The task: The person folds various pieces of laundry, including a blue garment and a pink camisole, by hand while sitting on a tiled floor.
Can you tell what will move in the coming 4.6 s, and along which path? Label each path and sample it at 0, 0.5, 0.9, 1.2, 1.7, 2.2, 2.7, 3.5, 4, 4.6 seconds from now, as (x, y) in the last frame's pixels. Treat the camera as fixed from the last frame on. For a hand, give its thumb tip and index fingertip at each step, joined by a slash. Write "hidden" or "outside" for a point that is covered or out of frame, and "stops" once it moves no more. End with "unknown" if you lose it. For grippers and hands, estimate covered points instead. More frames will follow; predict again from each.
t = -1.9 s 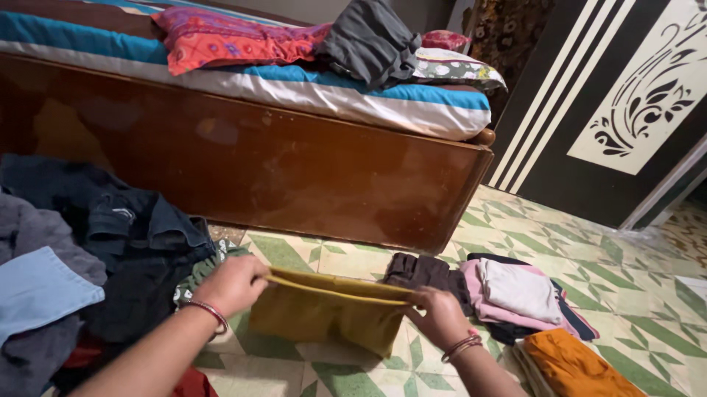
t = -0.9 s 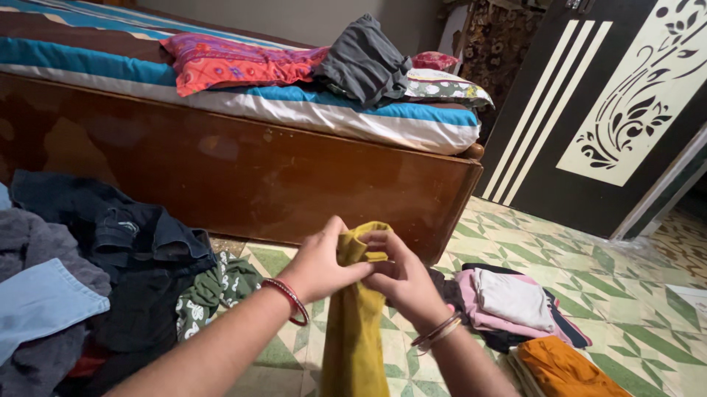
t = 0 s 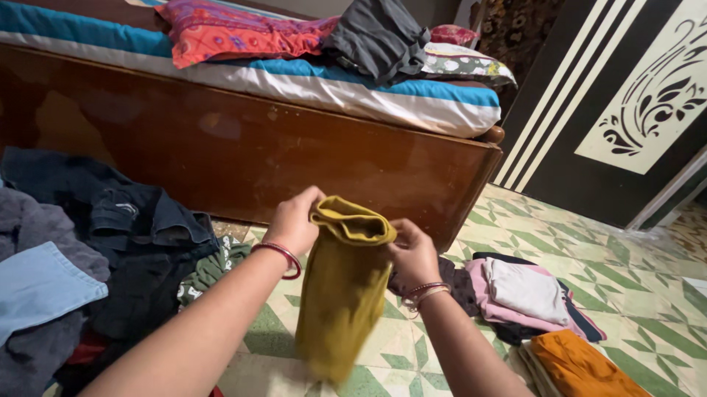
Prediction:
mustard yellow child's pants: (345, 289) (333, 343) (329, 347) (328, 350) (370, 364) outside outside hidden hidden hidden
green top with white flowers: (212, 271) (212, 271) (212, 271) (212, 271) (212, 271) (212, 271) (212, 271) (212, 271) (212, 271) (244, 277)
left hand: (311, 223)/(324, 206) outside/(319, 384) (309, 349)/(307, 342) (312, 358)/(290, 344) (354, 355)/(338, 326) (659, 371)/(685, 361) outside (404, 348)/(405, 336) (193, 352)/(191, 343) (243, 291)/(256, 274)
right hand: (378, 247)/(381, 234) (361, 396)/(352, 387) (364, 347)/(364, 341) (354, 354)/(371, 341) (396, 365)/(392, 334) outside outside (415, 347)/(417, 327) (209, 372)/(207, 352) (274, 282)/(271, 278)

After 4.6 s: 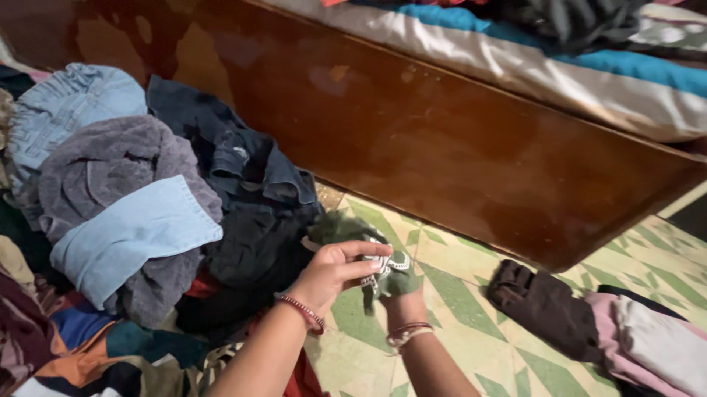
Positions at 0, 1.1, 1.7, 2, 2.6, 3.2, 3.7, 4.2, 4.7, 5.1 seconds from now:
green top with white flowers: (362, 245) (527, 373) (505, 329) (533, 271) (501, 376) (426, 328) (395, 328) (413, 361) (444, 391) (439, 392)
left hand: (376, 267)/(388, 251) (447, 365)/(447, 348) (465, 301)/(458, 309) (513, 195)/(499, 195) (526, 348)/(521, 308) (460, 264)/(458, 261) (441, 278)/(442, 273) (378, 316)/(373, 303) (394, 352)/(367, 363) outside/(376, 384)
right hand: (390, 258)/(384, 252) (692, 292)/(661, 287) (697, 307)/(672, 283) outside (561, 325)/(550, 297) (490, 366)/(489, 355) outside/(436, 363) (518, 387)/(516, 361) (550, 395)/(543, 375) outside/(529, 388)

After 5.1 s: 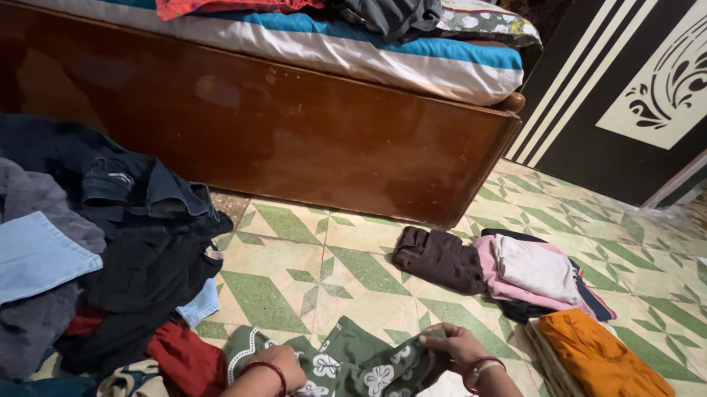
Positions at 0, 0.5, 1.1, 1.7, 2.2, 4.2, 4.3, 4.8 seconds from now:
green top with white flowers: (348, 362) (356, 363) (333, 289) (343, 324) (337, 341) (333, 286) (329, 295) (330, 314)
left hand: (306, 379)/(290, 374) (290, 352)/(289, 342) (251, 199)/(272, 194) (274, 290)/(278, 287) (266, 285)/(266, 289) (259, 302)/(245, 305) (259, 329)/(238, 326) (247, 350)/(238, 342)
right hand: (424, 340)/(423, 333) (430, 335)/(433, 334) (463, 275)/(466, 277) (454, 285)/(452, 291) (446, 313)/(455, 318) (426, 316)/(429, 321) (422, 339)/(426, 342) (419, 365)/(430, 356)

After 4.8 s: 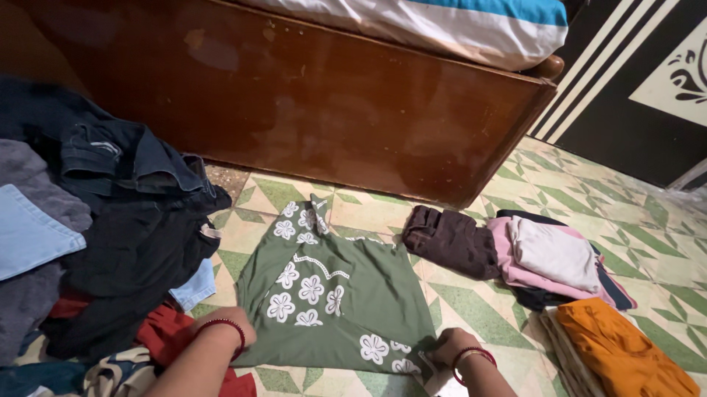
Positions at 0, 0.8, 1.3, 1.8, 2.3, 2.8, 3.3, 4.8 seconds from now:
green top with white flowers: (335, 300) (324, 286) (327, 288) (332, 298) (336, 310) (328, 305) (312, 305) (331, 298)
left hand: (245, 335)/(237, 325) (258, 294)/(247, 297) (244, 336)/(232, 328) (244, 322)/(232, 320) (238, 340)/(229, 335) (268, 276)/(251, 279) (263, 286)/(262, 277) (291, 237)/(278, 220)
right hand: (428, 357)/(440, 348) (418, 311)/(425, 305) (432, 314)/(438, 320) (426, 339)/(428, 345) (443, 384)/(451, 382) (355, 300)/(357, 298) (328, 261)/(332, 251) (400, 277)/(403, 261)

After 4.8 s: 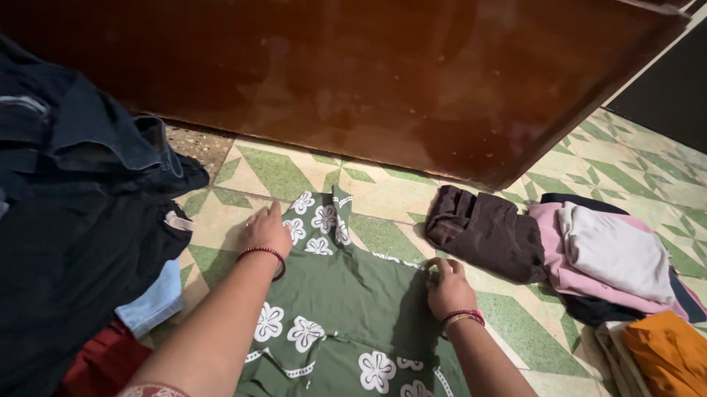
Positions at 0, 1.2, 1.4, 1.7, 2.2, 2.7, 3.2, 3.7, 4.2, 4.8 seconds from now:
green top with white flowers: (342, 309) (353, 353) (360, 345) (353, 335) (333, 379) (340, 369) (345, 366) (311, 372) (303, 363) (331, 344)
left hand: (292, 229)/(276, 205) (290, 242)/(275, 251) (309, 238)/(282, 248) (305, 230)/(299, 228) (253, 382)/(282, 351) (280, 333)/(263, 299) (304, 346)/(316, 314) (282, 296)/(293, 308) (266, 360)/(258, 344) (357, 346)/(330, 323)
right hand: (430, 283)/(434, 263) (453, 330)/(453, 322) (432, 327)/(441, 319) (442, 313)/(449, 304) (449, 370)/(439, 354) outside/(419, 378) (445, 372)/(468, 368) (383, 326)/(389, 297) (349, 366)/(379, 355) (342, 358)/(359, 333)

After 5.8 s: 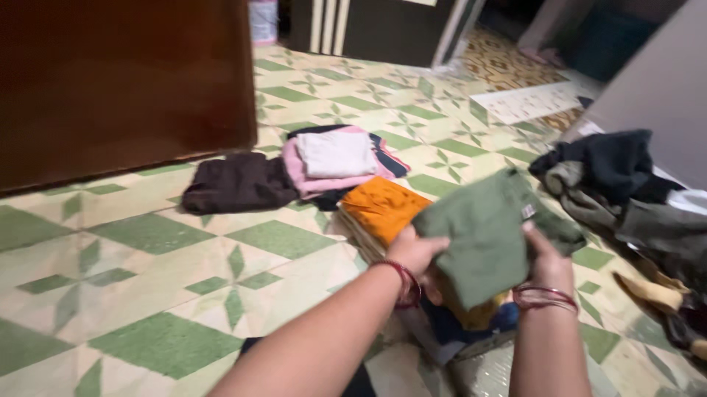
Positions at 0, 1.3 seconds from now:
left hand: (444, 244)/(436, 228) (32, 311)/(43, 296)
right hand: (525, 229)/(532, 228) (44, 337)/(62, 300)

